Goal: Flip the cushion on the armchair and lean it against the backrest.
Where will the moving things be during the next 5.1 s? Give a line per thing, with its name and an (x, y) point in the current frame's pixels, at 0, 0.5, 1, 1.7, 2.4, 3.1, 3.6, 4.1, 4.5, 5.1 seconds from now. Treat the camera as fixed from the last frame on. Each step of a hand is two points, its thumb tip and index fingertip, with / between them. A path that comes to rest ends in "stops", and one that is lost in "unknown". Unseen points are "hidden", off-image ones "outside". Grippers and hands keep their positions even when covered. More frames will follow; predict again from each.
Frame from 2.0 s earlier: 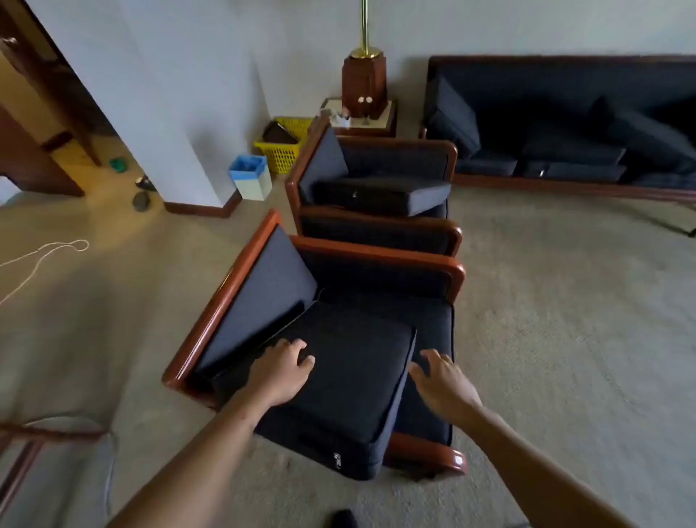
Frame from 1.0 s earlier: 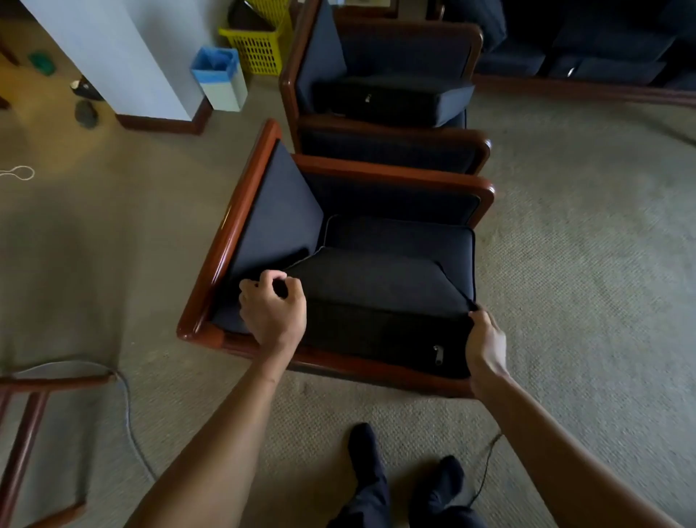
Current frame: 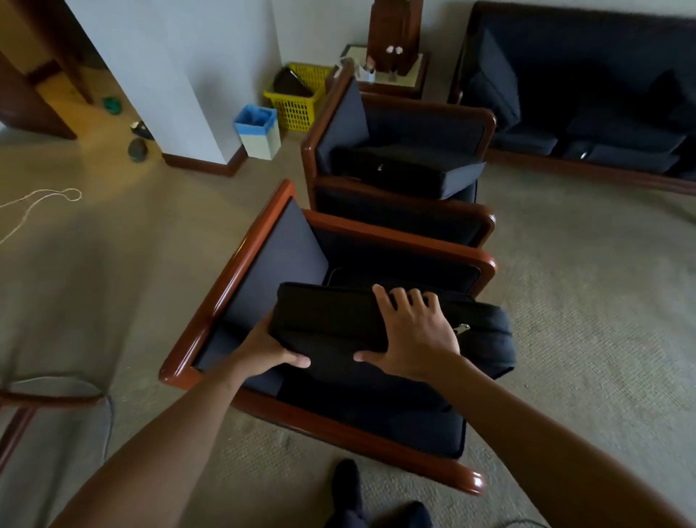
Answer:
dark navy cushion: (381, 340) (420, 323) (439, 343) (477, 366) (444, 328) (385, 298) (341, 292) (288, 277) (286, 287) (293, 287)
left hand: (308, 370)/(303, 319) (366, 323)/(352, 269) (518, 367)/(513, 312) (438, 341)/(418, 320) (336, 302)/(323, 314) (293, 350)/(279, 383) (269, 357)/(261, 383) (202, 334)/(190, 362) (208, 339)/(204, 355) (244, 311)/(220, 323)
right hand: (356, 356)/(382, 285) (413, 317)/(444, 264) (553, 355)/(562, 319) (612, 365)/(620, 353) (565, 292)/(563, 292) (442, 208)/(438, 204) (359, 191)/(358, 186) (298, 174)/(299, 169) (297, 194)/(297, 190) (301, 207)/(300, 191)

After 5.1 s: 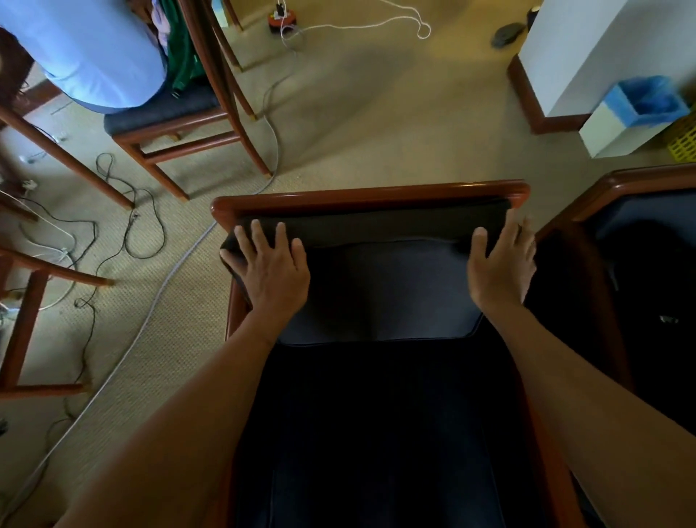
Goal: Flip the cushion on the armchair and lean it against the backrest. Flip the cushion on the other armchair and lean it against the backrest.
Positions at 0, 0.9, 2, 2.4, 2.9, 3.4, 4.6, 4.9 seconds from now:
dark navy cushion: (381, 278) (363, 279) stops
dark navy cushion: (663, 327) (663, 327) (656, 393) (679, 404) outside outside outside outside
left hand: (294, 241)/(277, 224) outside outside/(631, 312) outside outside outside outside outside
right hand: (483, 231)/(514, 214) outside outside outside outside outside outside outside

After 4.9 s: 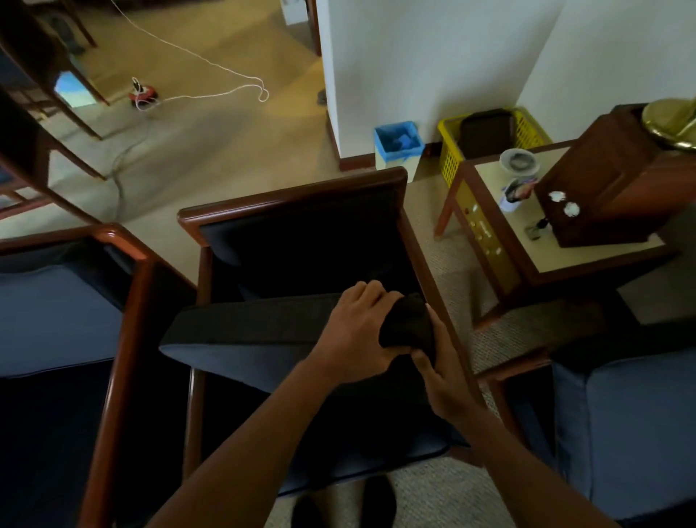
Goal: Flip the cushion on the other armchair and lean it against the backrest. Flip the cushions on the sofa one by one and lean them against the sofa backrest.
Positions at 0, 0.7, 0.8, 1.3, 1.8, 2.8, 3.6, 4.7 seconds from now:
dark navy cushion: (310, 343) (329, 347) (321, 344) (294, 277) (296, 236) (274, 269) (274, 269) hidden
dark navy cushion: (631, 425) (631, 425) (631, 425) (631, 425) (631, 425) (631, 425) (631, 425) outside
left hand: (413, 352)/(398, 300) (233, 306)/(219, 304) (216, 305)/(201, 301) (183, 270)/(174, 271) (201, 225)/(196, 226) (406, 245)/(406, 225) outside/(689, 346) outside
right hand: (409, 345)/(423, 305) (435, 325)/(448, 313) (431, 317)/(444, 308) (393, 223)/(392, 224) (380, 188)/(387, 186) (469, 273)/(495, 254) outside outside

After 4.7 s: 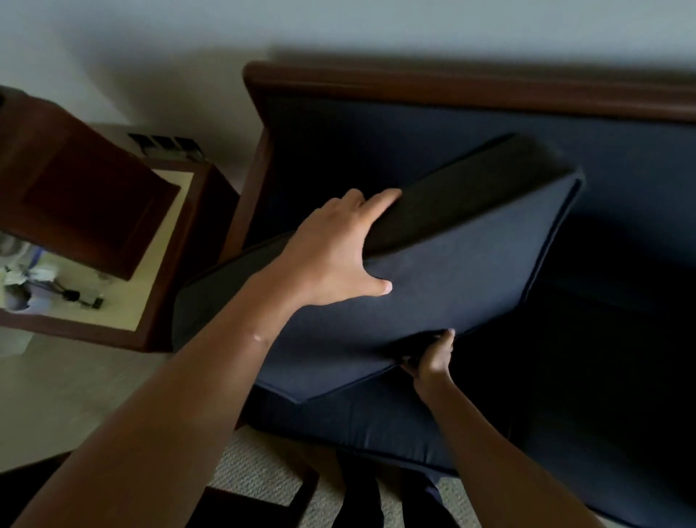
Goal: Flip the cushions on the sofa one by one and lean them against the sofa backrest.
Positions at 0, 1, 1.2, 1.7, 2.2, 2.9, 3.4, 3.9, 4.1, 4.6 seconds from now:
dark navy cushion: (397, 272) (421, 310) (411, 306) (401, 256) (401, 187) (394, 205) (337, 184) stops
left hand: (391, 286)/(393, 189) (274, 315)/(256, 300) (258, 312)/(234, 298) (245, 188)/(227, 174) (271, 76)/(263, 70) (277, 90)/(278, 89) (478, 213)/(483, 188) (572, 345)/(529, 325) (567, 351)/(512, 323) (667, 370)/(644, 350)
right hand: (445, 328)/(424, 332) (573, 229)/(593, 222) (586, 221)/(593, 221) (595, 166)/(599, 177) (569, 90)/(584, 110) (532, 104)/(542, 104) (638, 229)/(640, 218) outside (659, 366)/(680, 338) outside

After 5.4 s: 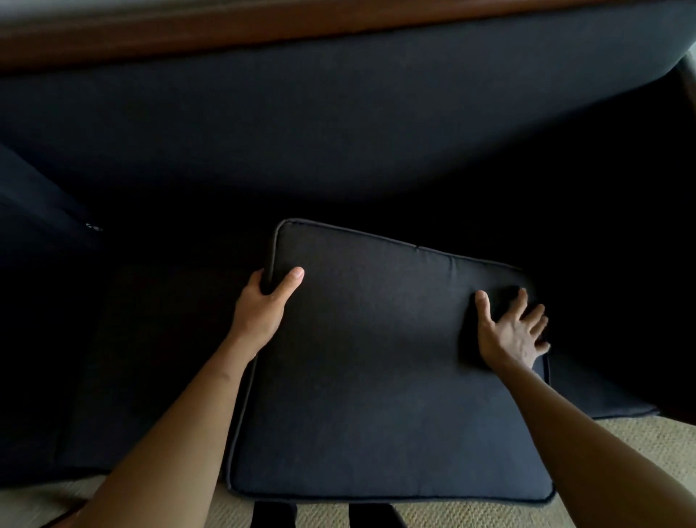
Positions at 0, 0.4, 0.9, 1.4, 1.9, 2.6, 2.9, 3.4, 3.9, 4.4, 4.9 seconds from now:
dark navy cushion: (391, 368) (389, 367) (370, 368) (195, 329) (150, 335) outside outside outside outside outside (65, 359)
left hand: (298, 268)/(284, 269) (295, 271)/(284, 272) (225, 280)/(224, 273) outside outside unknown
right hand: (482, 294)/(522, 294) (504, 286)/(539, 328) (519, 294)/(569, 332) (310, 410)/(512, 321) outside unknown

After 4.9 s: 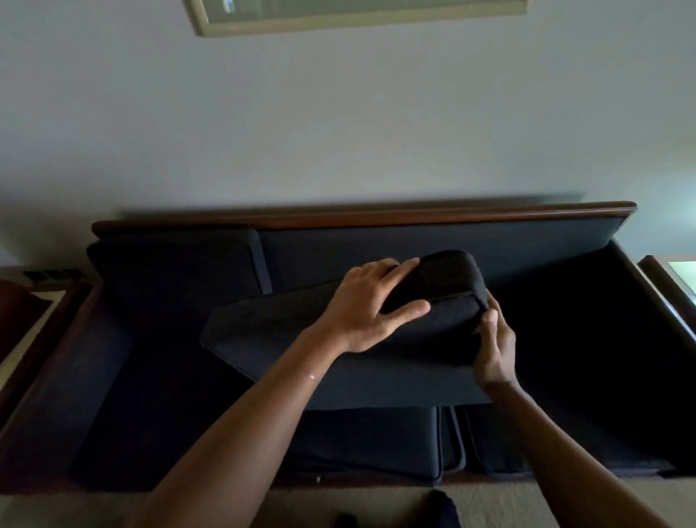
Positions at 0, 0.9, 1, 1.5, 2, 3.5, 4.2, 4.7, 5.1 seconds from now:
dark navy cushion: (364, 337) (375, 332) (373, 315) (359, 239) (349, 243) (346, 269) stops
dark navy cushion: (364, 441) (364, 441) (364, 441) (364, 441) (364, 441) (356, 388) (328, 342) (316, 349) (324, 352)
left hand: (422, 304)/(411, 259) (259, 282)/(250, 290) (255, 270)/(247, 279) (260, 205)/(247, 208) (266, 224)/(258, 221) (297, 347)/(272, 358) (225, 343)/(234, 346) (253, 391)/(231, 360) (252, 398)/(244, 352)
right hand: (491, 307)/(478, 289) (503, 292)/(497, 300) (496, 274)/(489, 281) (455, 206)/(452, 217) (426, 218)/(424, 220) (420, 352)/(439, 369) (421, 326)/(438, 333) (315, 364)/(338, 319) (282, 382)/(302, 330)

